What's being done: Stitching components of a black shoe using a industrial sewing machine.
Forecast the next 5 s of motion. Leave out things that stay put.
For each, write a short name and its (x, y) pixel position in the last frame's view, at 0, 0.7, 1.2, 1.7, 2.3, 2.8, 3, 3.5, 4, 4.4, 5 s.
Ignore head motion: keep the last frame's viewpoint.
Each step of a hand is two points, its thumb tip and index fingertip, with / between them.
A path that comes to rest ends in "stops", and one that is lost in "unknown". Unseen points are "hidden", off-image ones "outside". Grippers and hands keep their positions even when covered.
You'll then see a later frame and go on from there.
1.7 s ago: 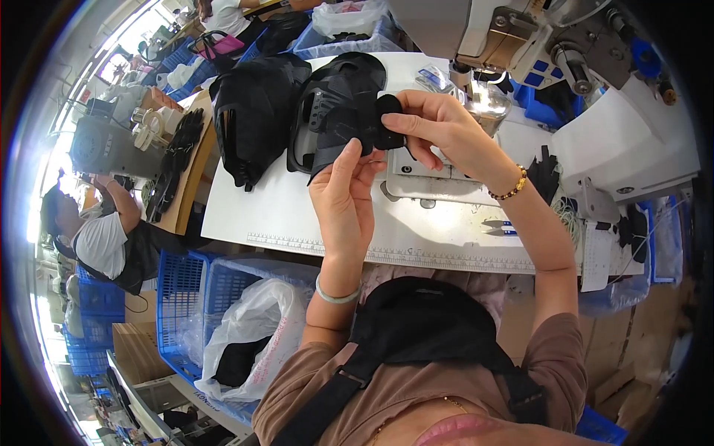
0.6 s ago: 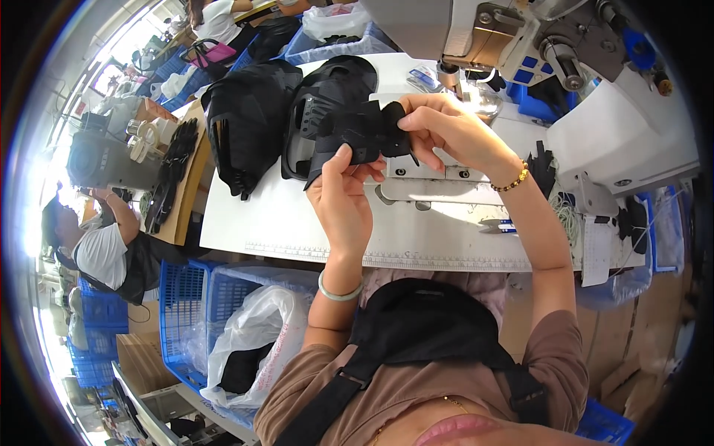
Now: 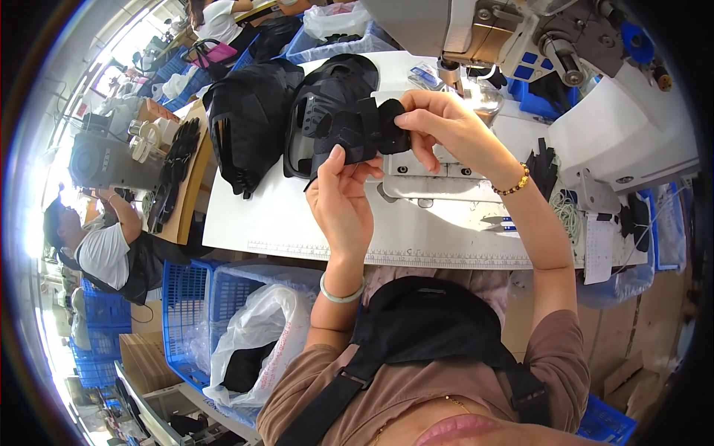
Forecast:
black shoe upper: (357, 132) (360, 139) (363, 158) (363, 158) (355, 162) (362, 167) (361, 175) (300, 203) (231, 153) (255, 117) (255, 117)
black shoe upper: (326, 95) (326, 95) (326, 95) (326, 95) (326, 95) (326, 95) (326, 95) (326, 95) (326, 95) (320, 118) (426, 130)
left hand: (330, 152)/(361, 147) (313, 193)/(346, 203) (356, 166)/(356, 159) (366, 167)/(361, 163) (359, 158)/(361, 153) (350, 167)/(354, 160) (354, 187)/(357, 173) (257, 208)/(268, 195) (198, 158)/(197, 156) (324, 171)/(315, 158) (398, 138)/(389, 116)
right hand: (400, 119)/(398, 128) (401, 125)/(393, 129) (396, 141)/(390, 142) (399, 142)/(394, 146) (395, 164)/(381, 152) (396, 182)/(385, 187) (387, 184)/(383, 165) (336, 294)/(333, 289) (253, 222)/(257, 218) (324, 244)/(313, 228) (417, 171)/(412, 177)

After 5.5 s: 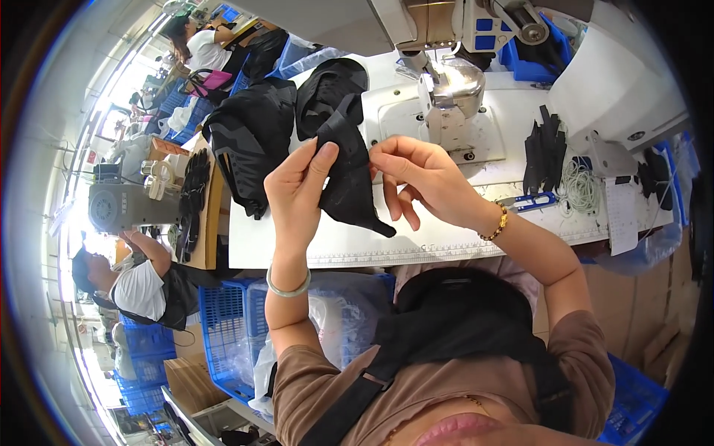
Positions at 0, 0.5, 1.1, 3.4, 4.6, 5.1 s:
black shoe upper: (348, 173) (347, 174) (396, 141) (418, 116) stops
black webbing strip: hidden hidden hidden (525, 168) (499, 166) (496, 170)
left hand: (333, 146)/(334, 158) (325, 152)/(331, 163) (257, 112)/(257, 105) (404, 137)/(383, 105) (483, 168)/(509, 153) (498, 174)/(503, 158)
right hand: (383, 154)/(372, 170) (374, 163)/(373, 173) (417, 133)/(413, 134) (530, 182)/(538, 178) (513, 177)/(514, 174) (508, 173)/(511, 168)

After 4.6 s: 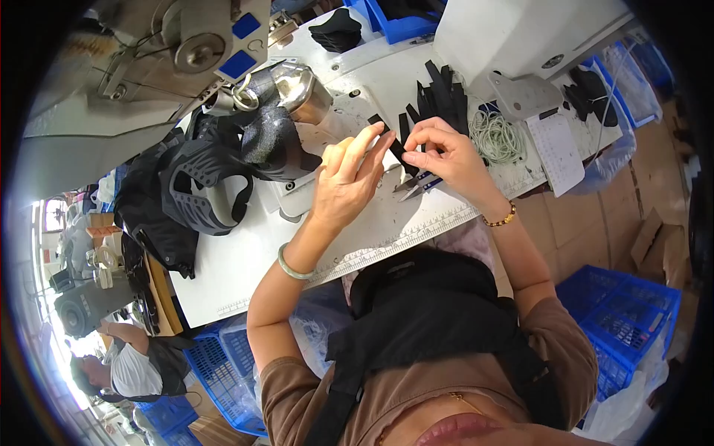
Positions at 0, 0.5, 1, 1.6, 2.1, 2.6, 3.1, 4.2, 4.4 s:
black shoe upper: (273, 143) (273, 143) (273, 143) (273, 143) (283, 150) (287, 151) (285, 155) stops
black webbing strip: (394, 145) (388, 154) (373, 162) (362, 175) (254, 119) (274, 110) stops
left hand: (371, 158)/(392, 135) (384, 163)/(383, 145) (366, 166)/(365, 157) (337, 186)/(343, 187) (230, 144)/(238, 141) (257, 128)/(262, 131) (262, 120)/(268, 127) (256, 116)/(264, 114) (255, 116)/(265, 112)
right hand: (407, 157)/(409, 152) (394, 160)/(397, 153) (378, 161)/(383, 142) (372, 195)/(360, 171) (300, 138)/(320, 126) (309, 149)/(288, 119) (312, 146)/(289, 118) (304, 145)/(281, 119) (300, 145)/(295, 115)

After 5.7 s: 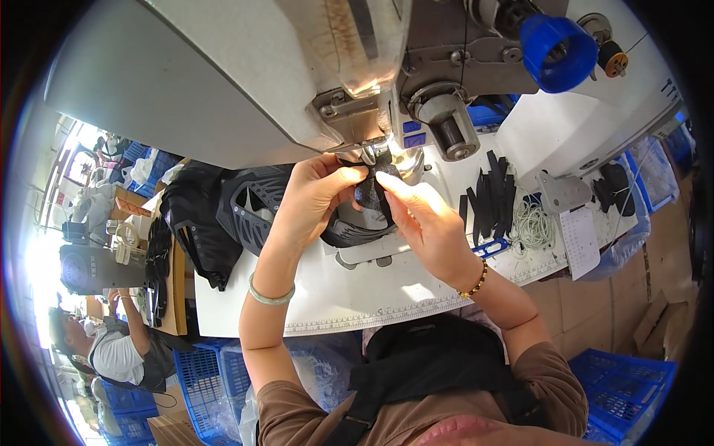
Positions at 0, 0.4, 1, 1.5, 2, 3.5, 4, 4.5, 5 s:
black shoe upper: (364, 210) (364, 209) (363, 208) (365, 208) (368, 216) (377, 309) (376, 299) (336, 268) (325, 248)
black webbing strip: (366, 166) (366, 166) (366, 165) hidden hidden hidden hidden (314, 293) (339, 276)
right hand: (391, 210)/(386, 185) (390, 209)/(385, 183) (388, 206)/(385, 175) (392, 197)/(406, 173) (397, 193)/(413, 180) (369, 326)/(366, 303) (393, 313)/(396, 292) (343, 242)/(350, 241) (359, 292)/(337, 293)

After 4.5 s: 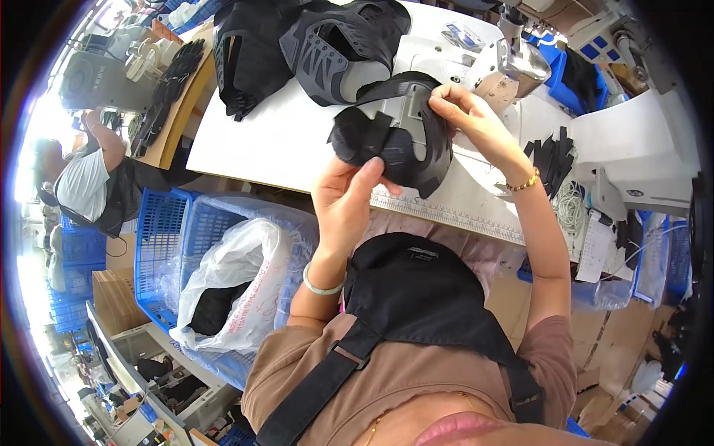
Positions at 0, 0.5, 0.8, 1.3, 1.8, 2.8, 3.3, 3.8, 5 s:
black shoe upper: (396, 132) (411, 99) (420, 105) (413, 111) (265, 88) (263, 39) stops
black and grey shoe upper: (338, 54) (338, 54) (338, 54) (338, 54) (338, 54) (349, 42) (471, 81) (468, 76) (468, 76)
black webbing strip: (376, 136) (440, 117) (439, 131) hidden hidden hidden hidden hidden hidden
black webbing strip: hidden hidden hidden hidden hidden hidden hidden (532, 156) (505, 159)
left hand: (370, 165)/(379, 144) (426, 129)/(431, 107) (421, 131)/(430, 113) (442, 158)/(451, 146) (218, 112)/(221, 100) (387, 88)/(377, 82) (476, 26)/(477, 39) (456, 75)/(450, 55) (507, 155)/(513, 142)
right hand: (434, 101)/(434, 108) (457, 142)/(447, 123) (463, 164)/(451, 144) (464, 154)/(466, 121) (298, 191)/(285, 177) (383, 151)/(383, 133) (497, 89)/(491, 91) (544, 133)/(544, 131) (516, 160)/(519, 151)

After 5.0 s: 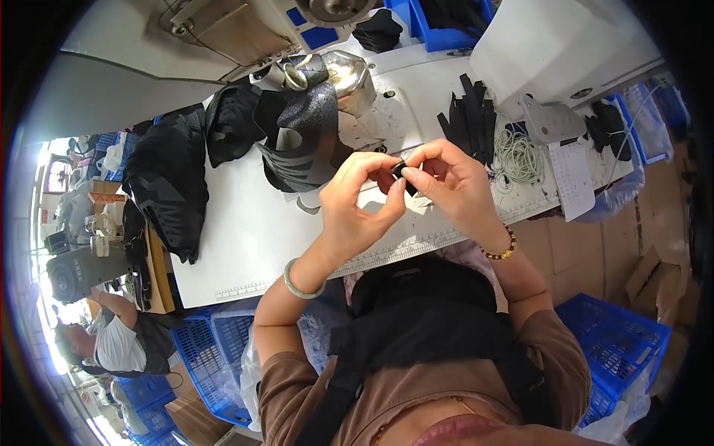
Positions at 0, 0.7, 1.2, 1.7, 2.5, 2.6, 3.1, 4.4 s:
black and grey shoe upper: (301, 139) (301, 139) (301, 139) (313, 150) (322, 156) (321, 153) (315, 157) (315, 159)
black webbing strip: (404, 177) (385, 180) (393, 180) (298, 87) (308, 96) stops
left hand: (398, 177)/(393, 163) (371, 181)/(372, 180) (372, 186)/(380, 187) (267, 109)/(275, 117) (298, 108)/(300, 117) (298, 108)/(300, 118) (302, 102)/(307, 117) (298, 96)/(303, 103)
right hand: (410, 177)/(409, 164) (400, 181)/(395, 156) (403, 199)/(391, 170) (342, 124)/(362, 117) (354, 152)/(334, 103) (355, 153)/(332, 103) (359, 146)/(331, 100) (348, 145)/(329, 100)

